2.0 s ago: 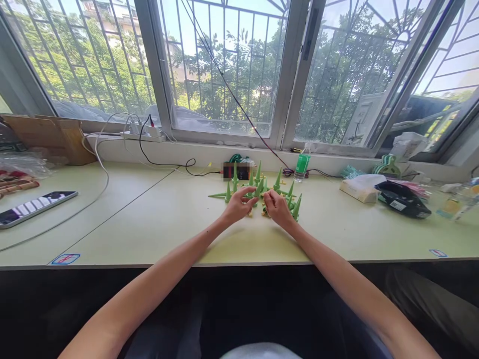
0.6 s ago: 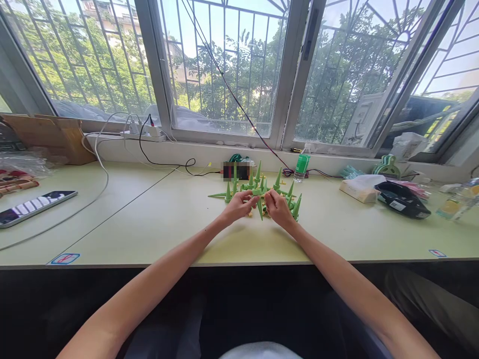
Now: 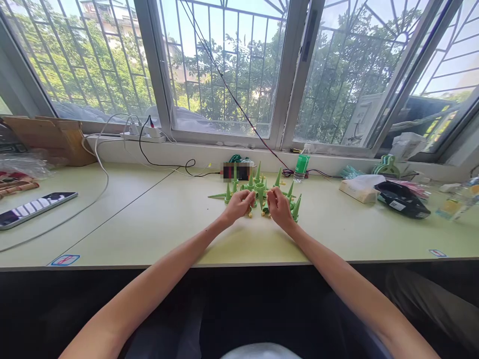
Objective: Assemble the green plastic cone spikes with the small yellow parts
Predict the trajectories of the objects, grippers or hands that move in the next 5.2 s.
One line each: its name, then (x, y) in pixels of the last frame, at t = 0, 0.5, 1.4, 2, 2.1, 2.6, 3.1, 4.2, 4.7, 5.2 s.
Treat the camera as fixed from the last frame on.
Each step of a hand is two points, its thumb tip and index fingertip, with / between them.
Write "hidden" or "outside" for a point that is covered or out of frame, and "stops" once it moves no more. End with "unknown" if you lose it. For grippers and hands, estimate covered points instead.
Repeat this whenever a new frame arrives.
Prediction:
left hand: (258, 192)/(254, 203) (254, 187)/(257, 208) (261, 199)/(260, 193) (255, 188)/(255, 209) (255, 188)/(257, 212) (258, 192)/(261, 209) (264, 203)/(254, 205) (252, 186)/(259, 208) (262, 197)/(259, 204) (264, 202)/(264, 199)

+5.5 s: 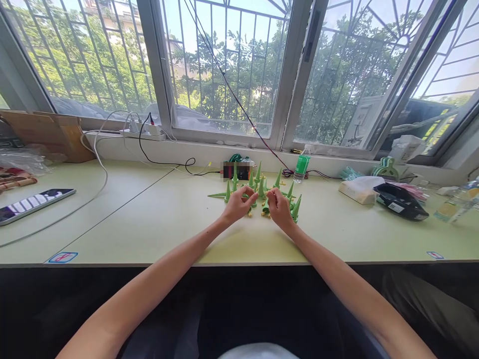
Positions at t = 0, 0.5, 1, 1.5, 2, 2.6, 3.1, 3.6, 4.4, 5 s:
green plastic cone spike with small yellow part: (261, 189) (259, 197) (262, 205) (260, 203) (257, 200) (259, 194) (256, 195) (259, 199) (259, 194) (260, 191)
left hand: (260, 194)/(256, 198) (259, 192)/(260, 210) (262, 199)/(256, 209) (265, 205)/(258, 206) (264, 202)/(258, 202) (255, 187)/(258, 208) (254, 187)/(261, 210) (259, 193)/(261, 202) (263, 203)/(265, 192) (255, 187)/(257, 211)

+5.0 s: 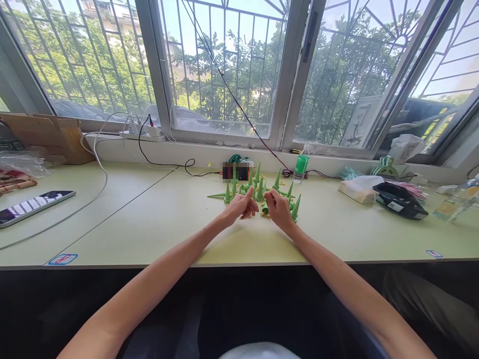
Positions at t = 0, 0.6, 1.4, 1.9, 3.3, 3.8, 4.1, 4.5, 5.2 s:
green plastic cone spike with small yellow part: (260, 191) (258, 195) (259, 197) (261, 193) (260, 193) (261, 190) (259, 197) (260, 205) (258, 201)
left hand: (254, 188)/(257, 212) (256, 191)/(260, 212) (262, 204)/(257, 205) (260, 195)/(257, 206) (261, 205)/(262, 196) (260, 198)/(257, 193) (258, 192)/(260, 214) (264, 200)/(255, 213) (266, 205)/(255, 209)

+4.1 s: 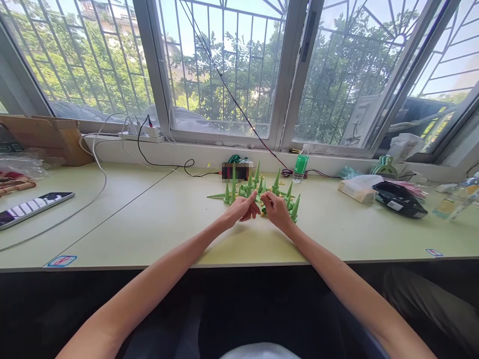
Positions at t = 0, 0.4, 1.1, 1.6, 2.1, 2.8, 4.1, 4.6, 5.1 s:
left hand: (257, 192)/(259, 214) (263, 200)/(255, 213) (265, 205)/(255, 209) (263, 199)/(256, 202) (251, 186)/(258, 211) (257, 193)/(258, 204) (254, 189)/(256, 215) (261, 198)/(258, 209) (263, 203)/(256, 204)

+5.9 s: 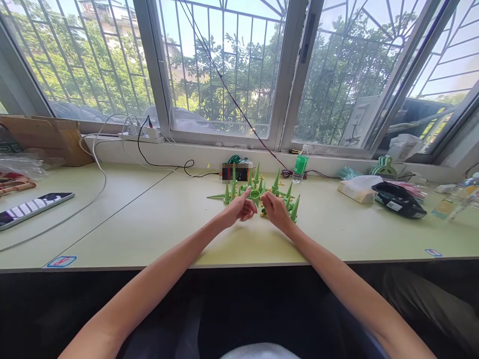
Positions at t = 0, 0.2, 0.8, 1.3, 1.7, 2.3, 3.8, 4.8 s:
left hand: (252, 187)/(255, 212) (253, 188)/(255, 211) (257, 195)/(254, 207) (263, 204)/(253, 210) (261, 206)/(254, 206) (256, 190)/(253, 203) (263, 204)/(258, 196) (263, 203)/(260, 195)

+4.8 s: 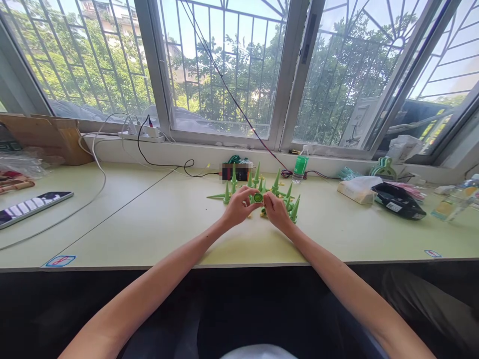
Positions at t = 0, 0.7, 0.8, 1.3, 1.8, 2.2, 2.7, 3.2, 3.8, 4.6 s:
left hand: (263, 204)/(260, 195) (262, 205)/(262, 197) (262, 206)/(262, 198) (265, 209)/(262, 193) (258, 191)/(254, 209) (259, 196)/(252, 209) (263, 203)/(256, 212) (265, 209)/(255, 212) (260, 209)/(255, 205) (255, 190)/(252, 208)

